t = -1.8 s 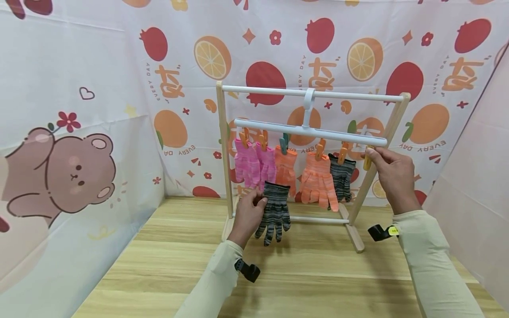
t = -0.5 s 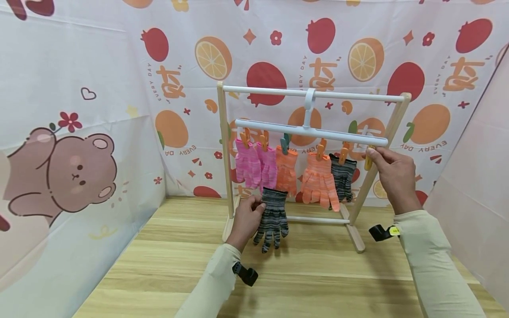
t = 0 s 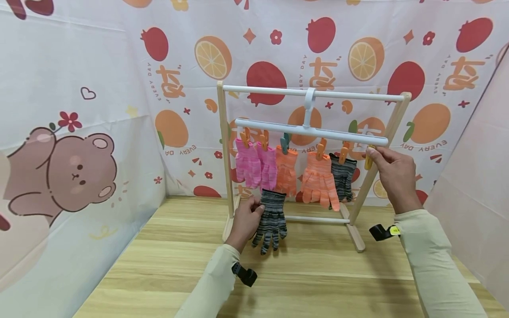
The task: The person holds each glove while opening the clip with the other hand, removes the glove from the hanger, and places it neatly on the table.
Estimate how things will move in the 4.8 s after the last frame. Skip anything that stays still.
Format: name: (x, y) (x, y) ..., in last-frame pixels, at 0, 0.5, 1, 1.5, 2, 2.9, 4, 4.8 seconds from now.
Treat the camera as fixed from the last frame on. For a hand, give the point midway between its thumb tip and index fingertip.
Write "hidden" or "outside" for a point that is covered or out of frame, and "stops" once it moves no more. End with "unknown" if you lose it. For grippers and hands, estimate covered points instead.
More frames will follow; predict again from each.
grey striped knit glove: (271, 220) (271, 222) (269, 225) (268, 228) (268, 231) (266, 234) (263, 239) (263, 243)
left hand: (250, 208) (250, 210) (248, 212) (247, 214) (245, 216) (244, 218) (242, 221) (236, 227)

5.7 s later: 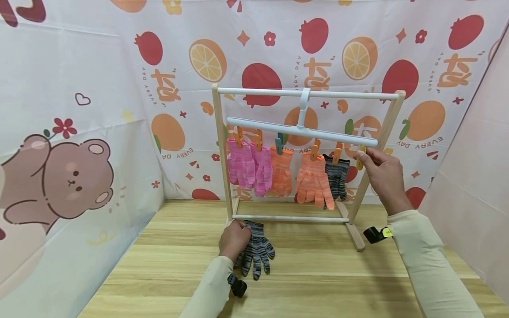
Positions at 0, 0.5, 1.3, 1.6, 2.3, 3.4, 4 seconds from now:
grey striped knit glove: (257, 248) (257, 250) (253, 237) stops
yellow clothes clip: (360, 161) (362, 157) (372, 148) (373, 148) (374, 143) stops
left hand: (233, 231) (236, 229) (252, 220) (260, 219) (298, 212) (326, 179) (322, 168)
right hand: (347, 150) (348, 149) (352, 152) (352, 153) (341, 162) (325, 143) (324, 147)

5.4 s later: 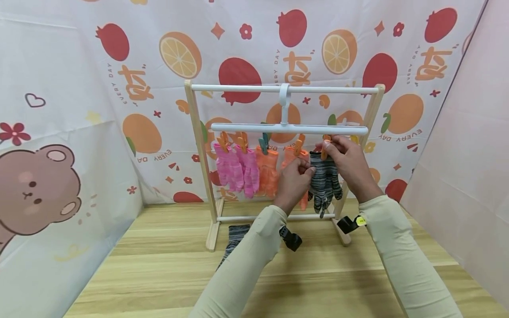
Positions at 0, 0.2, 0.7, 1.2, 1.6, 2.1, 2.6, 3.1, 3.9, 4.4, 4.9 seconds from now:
grey striped knit glove: (324, 181) (326, 181) (326, 182) (324, 185) (322, 187) (321, 192) (320, 197) (315, 200) (309, 202) (307, 204) (306, 206)
left hand: (300, 168) (303, 167) (303, 169) (301, 171) (301, 176) (299, 180) (298, 185) (294, 188) (289, 190) (287, 191) (286, 193)

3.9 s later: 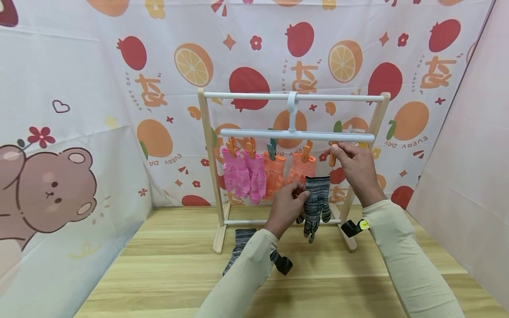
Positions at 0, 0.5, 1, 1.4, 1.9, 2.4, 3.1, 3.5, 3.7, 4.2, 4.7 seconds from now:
grey striped knit glove: (316, 205) (314, 207) (313, 208) (312, 209) (311, 209) (309, 210) (306, 211) (305, 212) (304, 212) (301, 214) (299, 217)
left hand: (296, 193) (294, 194) (293, 196) (291, 198) (290, 198) (289, 198) (286, 198) (285, 199) (284, 200) (282, 202) (280, 205)

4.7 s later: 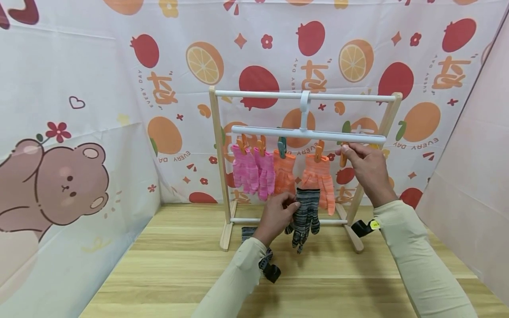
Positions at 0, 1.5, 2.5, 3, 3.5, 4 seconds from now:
grey striped knit glove: (306, 216) (303, 219) (300, 224) (298, 227) (295, 230) (293, 232)
left hand: (287, 204) (284, 208) (282, 212) (280, 214) (277, 216) (274, 217)

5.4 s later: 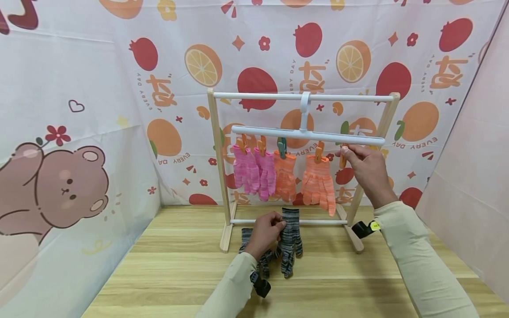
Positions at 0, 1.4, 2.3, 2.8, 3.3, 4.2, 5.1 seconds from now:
grey striped knit glove: (290, 239) (287, 250) (289, 255) stops
orange clothes clip: (343, 159) (342, 158) (344, 148) stops
left hand: (272, 224) (262, 237) (288, 191) (299, 174) (299, 166) (302, 169) (301, 171)
right hand: (328, 147) (327, 148) (327, 151) (328, 154) (323, 158) (318, 158) (308, 144)

